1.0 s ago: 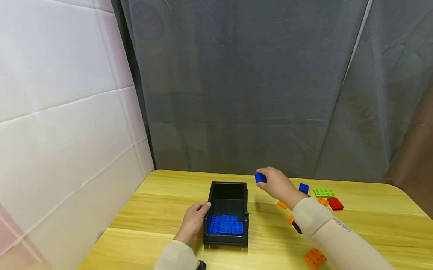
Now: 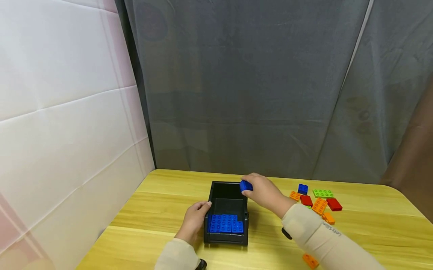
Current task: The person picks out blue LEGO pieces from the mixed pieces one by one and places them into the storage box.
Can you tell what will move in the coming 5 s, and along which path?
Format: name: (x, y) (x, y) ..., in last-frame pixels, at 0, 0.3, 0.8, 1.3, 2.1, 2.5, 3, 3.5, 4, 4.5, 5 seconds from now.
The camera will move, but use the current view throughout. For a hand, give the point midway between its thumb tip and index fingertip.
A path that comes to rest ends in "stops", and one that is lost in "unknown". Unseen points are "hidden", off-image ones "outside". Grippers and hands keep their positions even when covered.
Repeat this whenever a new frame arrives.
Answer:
small blue LEGO brick: (246, 186) (240, 189) (231, 194) (226, 199) (223, 201) (222, 204) (221, 205) (220, 207) (218, 209) stops
right hand: (232, 184) (226, 188) (219, 193) (214, 199) (211, 201) (211, 204) (211, 207) (212, 209) (210, 211) (208, 209) (207, 210)

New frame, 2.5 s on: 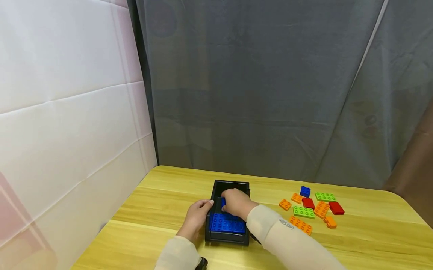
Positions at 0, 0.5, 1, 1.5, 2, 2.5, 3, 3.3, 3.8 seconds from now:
small blue LEGO brick: (224, 202) (223, 204) (221, 206) (220, 208) (219, 207) (217, 208) (218, 208) (217, 209) hidden

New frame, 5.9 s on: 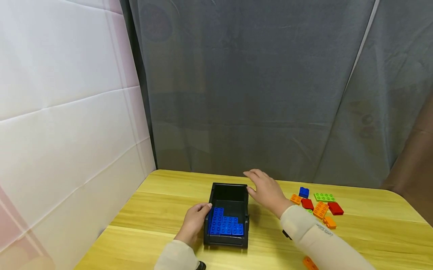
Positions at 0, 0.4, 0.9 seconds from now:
right hand: (236, 180) (250, 177) unknown

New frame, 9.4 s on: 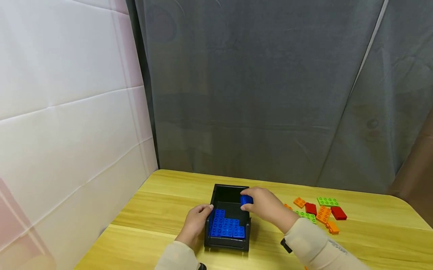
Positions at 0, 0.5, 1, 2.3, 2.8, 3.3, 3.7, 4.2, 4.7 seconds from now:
small blue LEGO brick: (246, 200) (239, 201) (232, 202) (232, 212) (233, 213) (231, 216) (231, 217) (230, 218) hidden
right hand: (231, 201) (225, 202) (219, 202) (217, 208) (217, 208) (216, 211) stops

